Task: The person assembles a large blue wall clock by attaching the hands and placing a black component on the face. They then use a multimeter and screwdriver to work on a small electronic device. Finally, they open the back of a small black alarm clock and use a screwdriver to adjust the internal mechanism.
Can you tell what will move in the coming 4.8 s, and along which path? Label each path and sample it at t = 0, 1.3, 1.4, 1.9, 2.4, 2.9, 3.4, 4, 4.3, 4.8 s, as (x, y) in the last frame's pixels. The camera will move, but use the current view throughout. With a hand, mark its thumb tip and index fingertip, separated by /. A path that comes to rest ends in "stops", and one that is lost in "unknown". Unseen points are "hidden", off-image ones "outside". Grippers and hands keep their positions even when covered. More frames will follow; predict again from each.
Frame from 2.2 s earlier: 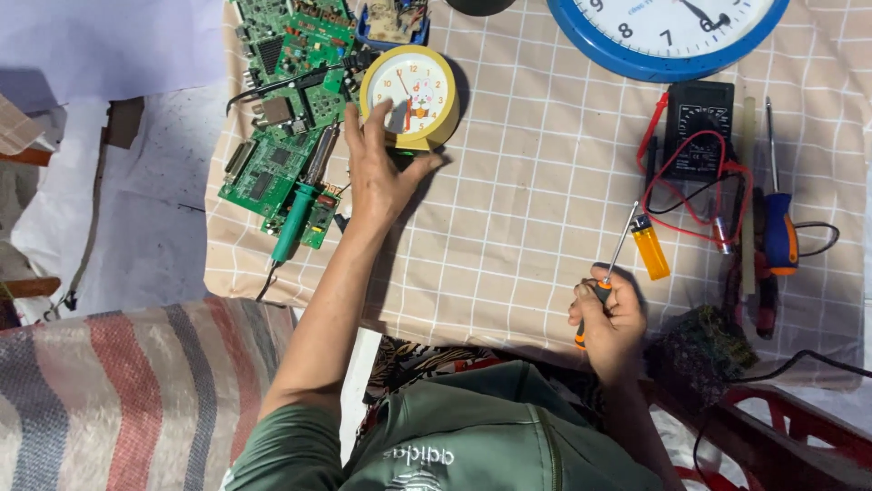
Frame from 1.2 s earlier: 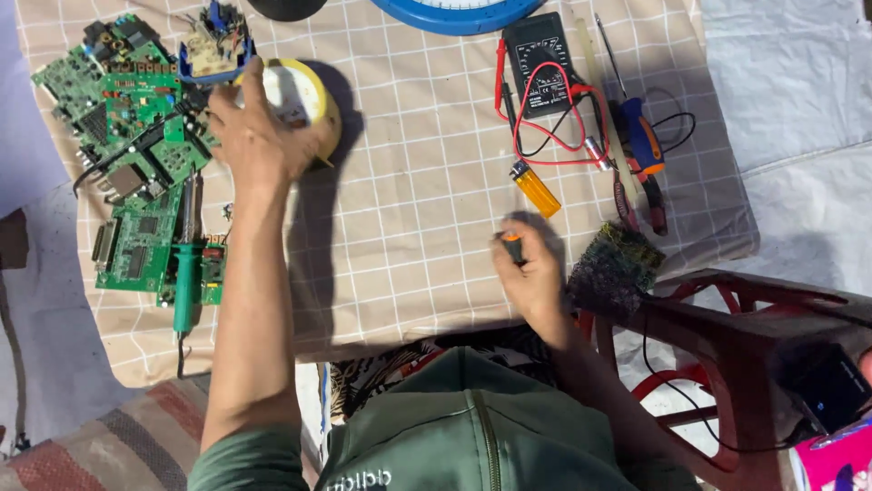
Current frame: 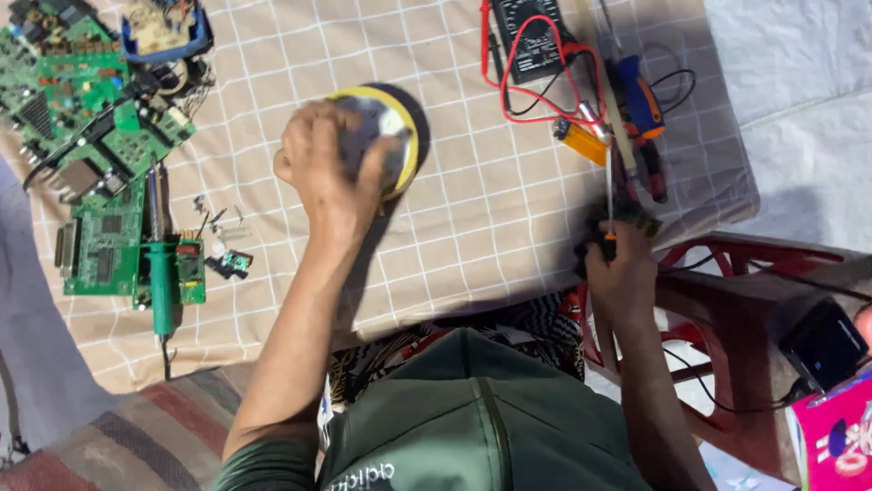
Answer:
orange and black screwdriver: (609, 225) (530, 142) (530, 142) (530, 142) (530, 142) (530, 142) (530, 142) (530, 142) (530, 142) hidden
round black alarm clock: outside outside outside outside outside outside outside outside outside (408, 28)
left hand: (396, 149)/(357, 122) outside outside outside outside outside outside outside outside (369, 19)/outside
right hand: (594, 248)/(603, 227) (465, 233)/(461, 221) (466, 230)/(461, 219) (474, 217)/(470, 207) (480, 215)/(476, 205) (480, 217)/(477, 207) (480, 218)/(478, 208) (478, 215)/(474, 205) (463, 140)/(458, 131) (409, 31)/(370, 52)

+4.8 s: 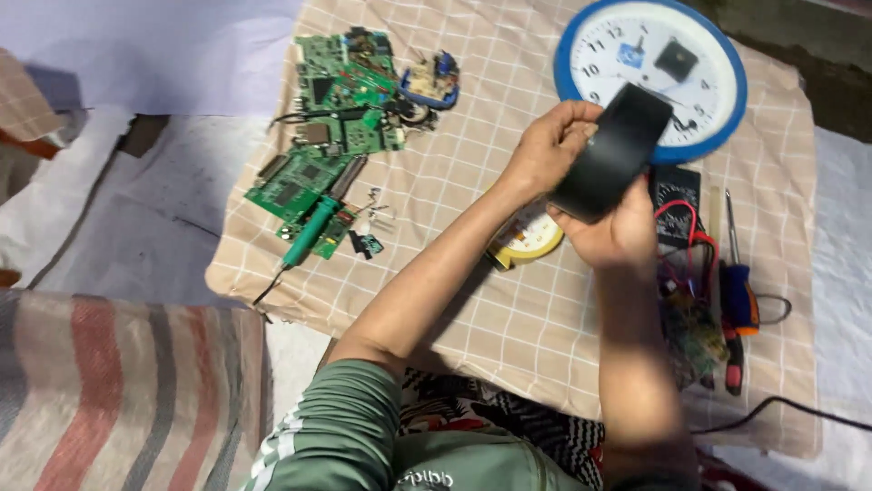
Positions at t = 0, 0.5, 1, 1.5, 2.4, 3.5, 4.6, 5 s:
yellow alarm clock: (529, 236) (529, 236) (529, 236) (529, 236) (525, 219) (486, 141) stops
round black alarm clock: (612, 153) (595, 146) (574, 148) (566, 151) (622, 166) (587, 184) (582, 178) (588, 175)
left hand: (585, 137)/(599, 112) (521, 110)/(552, 109) (538, 144)/(533, 112) (537, 148)/(526, 110) (551, 196)/(541, 158) (528, 145)/(523, 135) (570, 181)/(562, 160) (575, 179)/(568, 156)
right hand: (627, 151)/(588, 152) (636, 121)/(637, 110) (605, 139)/(623, 111) (583, 160)/(619, 116) (636, 175)/(640, 152) (622, 191)/(624, 173) (580, 185)/(612, 146) (584, 187)/(625, 143)

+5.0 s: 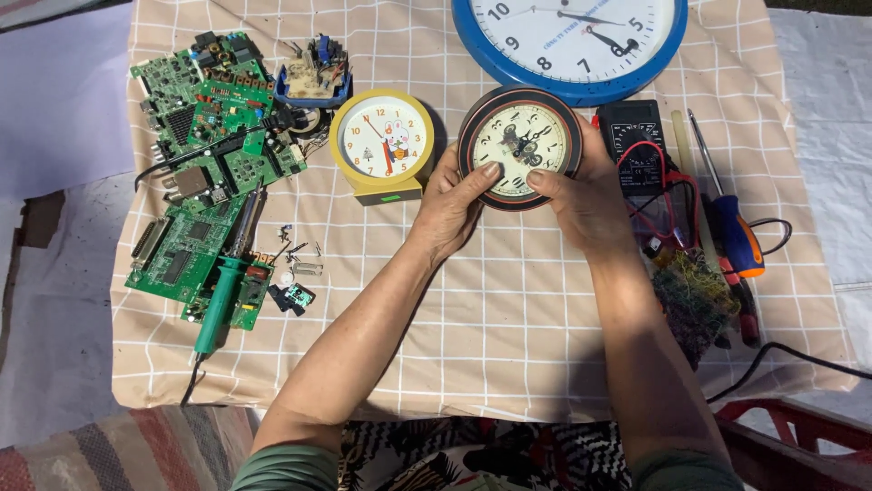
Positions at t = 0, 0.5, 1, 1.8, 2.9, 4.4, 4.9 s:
round black alarm clock: (520, 147) (518, 144) (515, 142) (481, 171) (499, 183) stops
black clock back cover: hidden hidden hidden (494, 170) (510, 182) (517, 181) (519, 182)
left hand: (504, 160)/(490, 131) (515, 178)/(480, 128) (459, 145)/(492, 141) (410, 125)/(483, 126) (440, 131)/(494, 140) (450, 145)/(492, 138) (452, 150)/(492, 141)
right hand: (517, 169)/(553, 97) (518, 167)/(546, 105) (513, 180)/(560, 137) (533, 178)/(539, 158) (510, 179)/(514, 174) (523, 181)/(523, 171) (527, 181)/(528, 179)

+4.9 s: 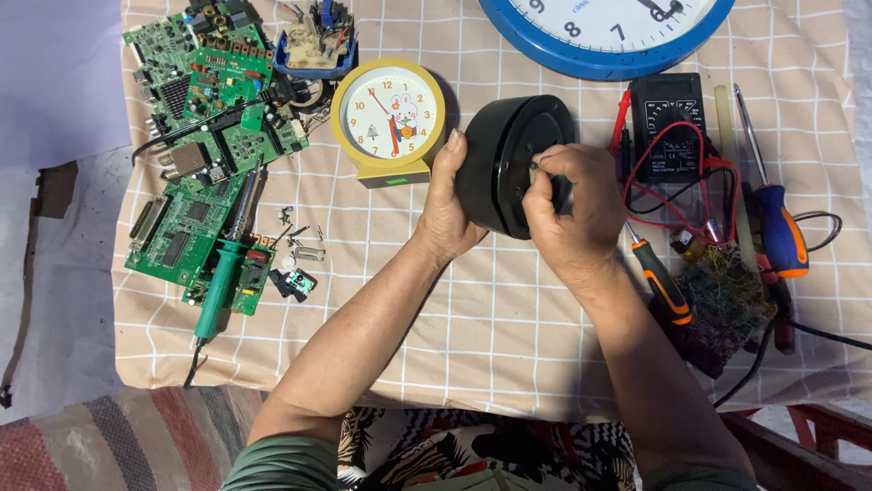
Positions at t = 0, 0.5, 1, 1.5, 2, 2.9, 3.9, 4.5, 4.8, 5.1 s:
round black alarm clock: (514, 165) (512, 164) (500, 154) (492, 144) (496, 146) (513, 170) (514, 180) (513, 180) (502, 171) (504, 166)
black clock back cover: (533, 165) (528, 164) (512, 154) (504, 144) (509, 146) (530, 173) (529, 182) (534, 185) (554, 170) (577, 157)
left hand: (460, 129)/(504, 118) (453, 123)/(505, 116) (426, 105)/(491, 107) (415, 105)/(475, 102) (414, 106)/(469, 102) (457, 125)/(502, 123) (483, 129)/(528, 136) (482, 119)/(523, 119) (448, 121)/(508, 123) (439, 126)/(501, 118)
right hand: (542, 165)/(542, 163) (543, 162)/(539, 159) (587, 143)/(581, 137) (530, 172)/(528, 159) (531, 169)/(529, 166) (570, 148)/(581, 128) (565, 153)/(575, 125) (585, 146)/(581, 137) (606, 148)/(626, 123) (596, 155)/(628, 125)

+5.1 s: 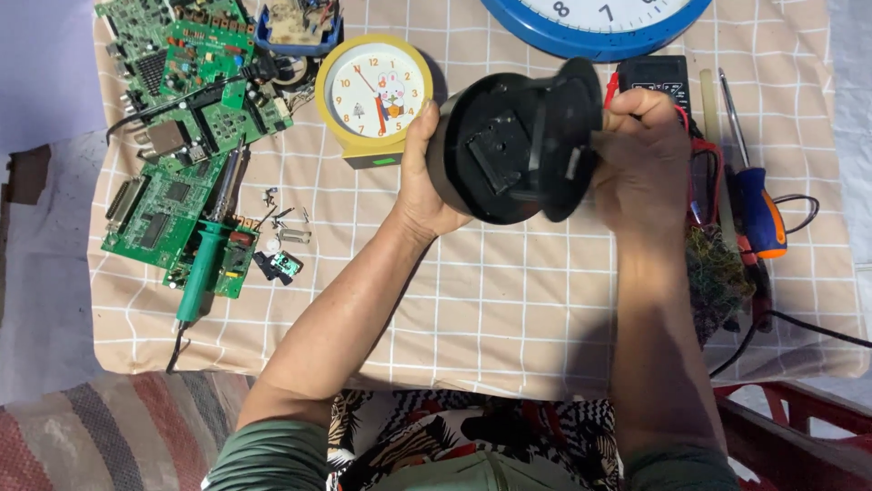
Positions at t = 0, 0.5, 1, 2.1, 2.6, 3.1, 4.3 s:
orange and black screwdriver: (642, 254) (642, 254) hidden (659, 252) (763, 218) (621, 77) (688, 159)
round black alarm clock: (496, 149) (460, 125) (449, 120) (464, 130) (477, 136) (468, 136) (478, 138)
black clock back cover: (568, 140) (577, 215) (533, 234) (527, 239) stops
left hand: (430, 106)/(493, 99) (375, 96)/(440, 78) (379, 99)/(448, 69) (385, 114)/(461, 79) (388, 102)/(469, 86) (382, 99)/(440, 78) (402, 104)/(444, 84)
right hand: (587, 139)/(619, 108) (602, 180)/(600, 150) (548, 186)/(543, 177) (647, 281)/(670, 259) (748, 197)/(800, 187) (593, 78)/(618, 60) (601, 151)/(583, 149)

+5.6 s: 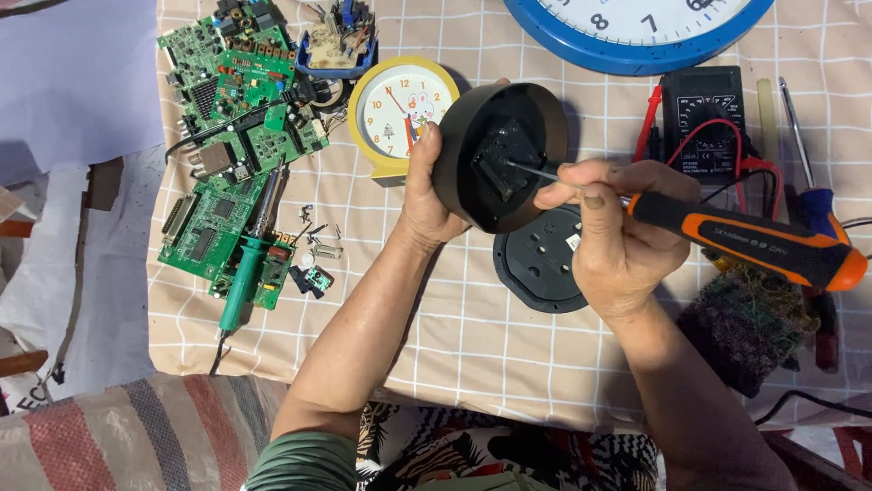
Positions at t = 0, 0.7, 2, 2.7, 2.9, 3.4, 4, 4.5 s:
orange and black screwdriver: (674, 215) (691, 208) (695, 217) (682, 216) (677, 216) (672, 216) (672, 209) (697, 202)
round black alarm clock: (500, 155) (504, 159) (511, 171) (515, 171) (510, 165) (516, 171) stops
left hand: (433, 127)/(481, 89) (423, 121)/(492, 108) (433, 128)/(495, 113) (444, 142)/(459, 113) (439, 137)/(459, 107) (446, 133)/(467, 110) (454, 131)/(478, 111) (450, 130)/(494, 112)
right hand: (594, 179)/(602, 182) (621, 176)/(634, 165) (629, 178)/(637, 172) (609, 171)/(598, 170) (601, 172)/(611, 166) (586, 169)/(578, 189) (586, 175)/(602, 173) (601, 164)/(626, 172)

